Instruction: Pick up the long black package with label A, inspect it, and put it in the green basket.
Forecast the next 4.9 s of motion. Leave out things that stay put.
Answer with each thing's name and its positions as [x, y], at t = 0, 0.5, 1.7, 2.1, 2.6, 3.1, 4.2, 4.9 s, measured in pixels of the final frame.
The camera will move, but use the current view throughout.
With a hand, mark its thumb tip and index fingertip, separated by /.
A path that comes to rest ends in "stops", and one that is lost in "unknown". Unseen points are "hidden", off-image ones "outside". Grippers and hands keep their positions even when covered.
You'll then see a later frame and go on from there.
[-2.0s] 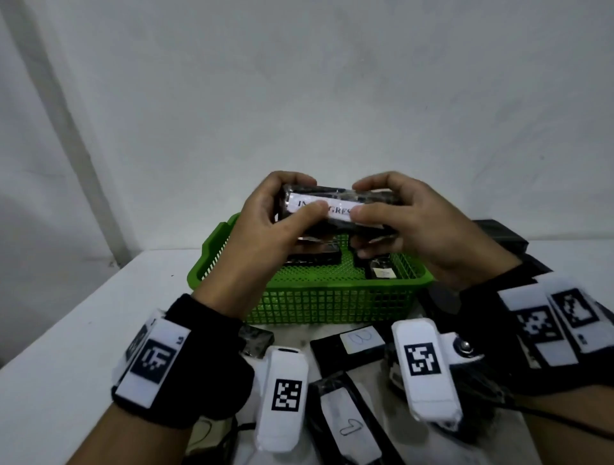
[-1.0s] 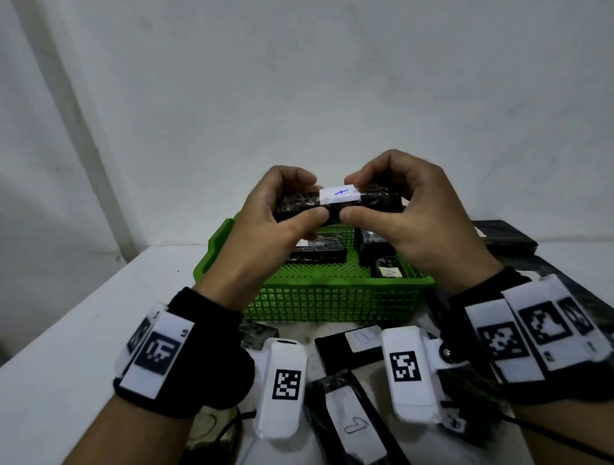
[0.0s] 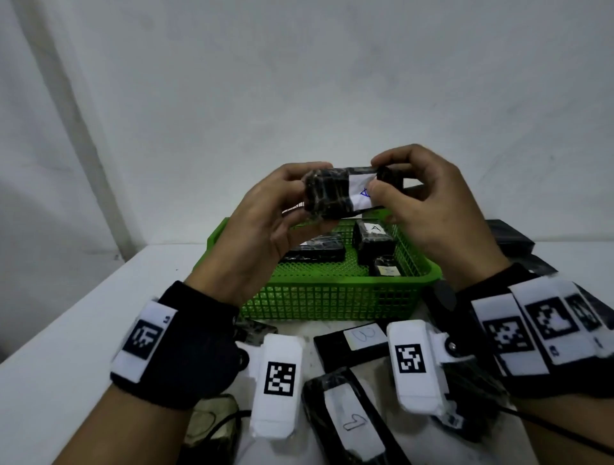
left hand: [306, 188]/[333, 175] [331, 191]/[334, 180] [339, 228]/[333, 206] [345, 234]/[337, 200] [322, 219]/[327, 205] [327, 201]/[344, 195] [345, 243]/[334, 207] [323, 227]/[329, 191]
right hand: [367, 182]/[369, 166] [344, 207]/[326, 190] [345, 186]/[344, 186] [338, 202]/[343, 187] [366, 172]/[327, 197] [353, 189]/[352, 149] [338, 206]/[341, 184] [379, 162]/[359, 166]

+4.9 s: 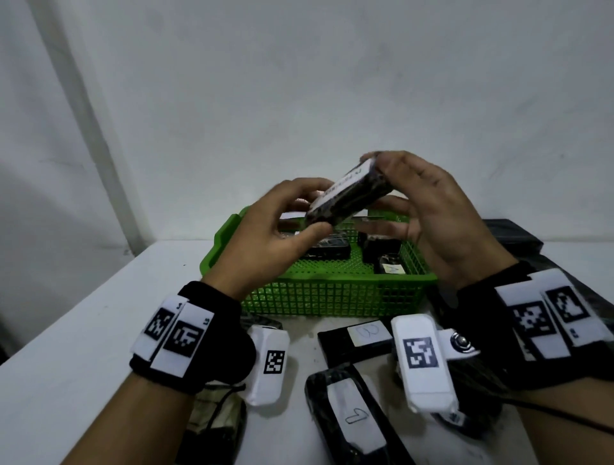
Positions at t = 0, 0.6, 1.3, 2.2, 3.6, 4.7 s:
black wrapped package with white A label: [349, 194] [329, 222] [297, 249] [296, 264] stops
long black package with cream A label: [259, 323] [259, 323] [259, 323] [259, 323] [213, 341] [344, 195]
left hand: [328, 224]/[334, 188] [289, 173]/[306, 208] [237, 196]/[239, 187] [197, 191]/[211, 189] [140, 355]/[161, 333] [309, 193]/[297, 156]
right hand: [383, 160]/[364, 163] [320, 238]/[322, 205] [279, 246]/[280, 229] [240, 205]/[242, 189] [222, 377]/[226, 350] [374, 185]/[387, 180]

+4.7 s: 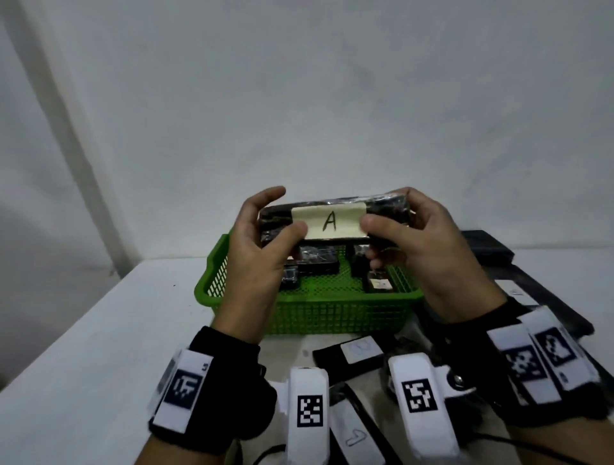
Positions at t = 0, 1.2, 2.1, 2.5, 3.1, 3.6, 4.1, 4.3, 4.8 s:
long black package with cream A label: [333, 220] [342, 237] [366, 235] [361, 227] [355, 231] [352, 234] [360, 235] [355, 235] [362, 245]
left hand: [301, 224]/[289, 190] [320, 251]/[301, 230] [345, 239]/[333, 234] [334, 231]/[328, 219] [333, 233]/[326, 208] [337, 241]/[321, 227] [336, 220]/[334, 231] [337, 233]/[328, 229] [352, 248]/[335, 256]
right hand: [362, 218]/[374, 213] [346, 229]/[363, 219] [367, 232]/[378, 214] [373, 216]/[371, 204] [357, 241]/[368, 217] [357, 233]/[362, 205] [364, 227]/[372, 199] [359, 223]/[368, 203] [363, 222]/[387, 182]

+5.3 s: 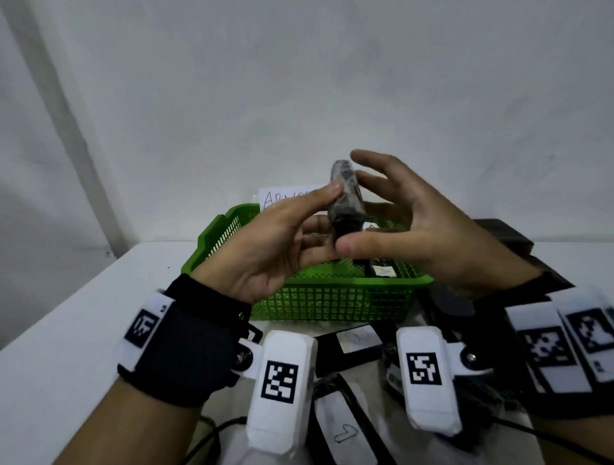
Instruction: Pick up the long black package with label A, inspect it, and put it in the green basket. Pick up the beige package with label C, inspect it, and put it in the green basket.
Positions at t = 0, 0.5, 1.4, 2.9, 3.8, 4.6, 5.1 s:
long black package with cream A label: [346, 203] [326, 198] [339, 191] [370, 173] [352, 174] [283, 280] [290, 274]
left hand: [342, 186]/[361, 198] [325, 197]/[340, 202] [349, 233]/[341, 192] [343, 237]/[340, 187] [314, 236]/[324, 194] [212, 232]/[221, 224] [225, 225]/[231, 223]
right hand: [338, 251]/[340, 153] [343, 235]/[344, 195] [357, 184]/[336, 166] [377, 167]/[361, 150] [329, 206]/[329, 160] [272, 279]/[270, 264] [236, 253]/[255, 241]

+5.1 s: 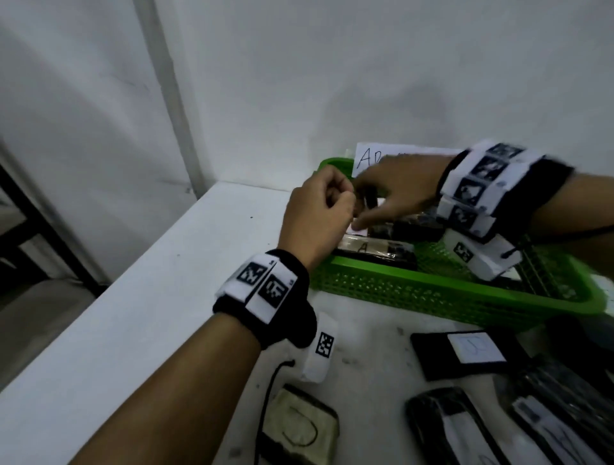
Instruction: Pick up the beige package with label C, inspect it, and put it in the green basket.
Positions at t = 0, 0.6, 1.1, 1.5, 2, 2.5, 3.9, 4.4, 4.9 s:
beige and black package with C label: [298, 427] [300, 417] [390, 267] [536, 179] [568, 180] [521, 203] [538, 205] [543, 207] [544, 220]
left hand: [348, 197]/[356, 196] [280, 391]/[270, 370] [370, 289]/[345, 265] [496, 188]/[524, 161] [536, 178]/[541, 158] [517, 200]/[513, 186] [542, 214]/[522, 177] [550, 202]/[533, 182] [556, 242]/[555, 187]
right hand: [346, 226]/[362, 212] [301, 430]/[304, 378] [383, 276]/[373, 261] [550, 176]/[536, 160] outside/[581, 159] [537, 199]/[542, 183] [576, 216]/[580, 165] [551, 214]/[586, 180] [571, 228]/outside

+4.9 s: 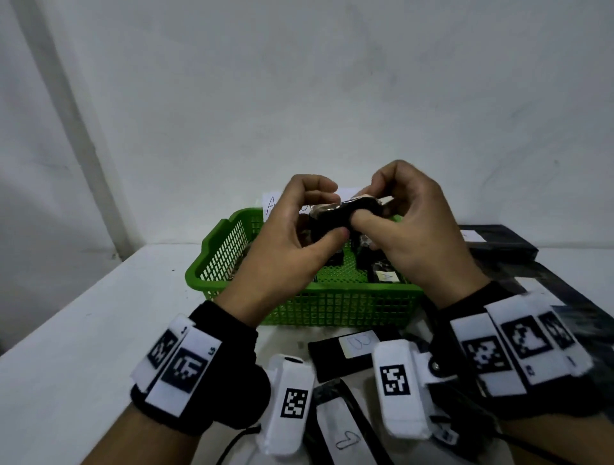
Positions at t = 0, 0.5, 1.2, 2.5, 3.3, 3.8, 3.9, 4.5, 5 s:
beige and black package with C label: [346, 217] [345, 198] [345, 208] [348, 195] [359, 205] [344, 215] [341, 214] [348, 215] [363, 221]
left hand: [350, 228]/[339, 191] [331, 215]/[333, 190] [327, 225]/[328, 180] [333, 206]/[336, 193] [341, 230]/[336, 176] [332, 209]/[334, 206] [334, 217]/[330, 199] [345, 215]/[335, 195] [347, 223]/[349, 195]
right hand: [350, 215]/[369, 200] [358, 200]/[358, 169] [356, 207]/[362, 179] [351, 213]/[351, 150] [359, 193]/[350, 192] [333, 236]/[340, 172] [339, 208]/[343, 167] [344, 224]/[337, 186] [358, 209]/[358, 210]

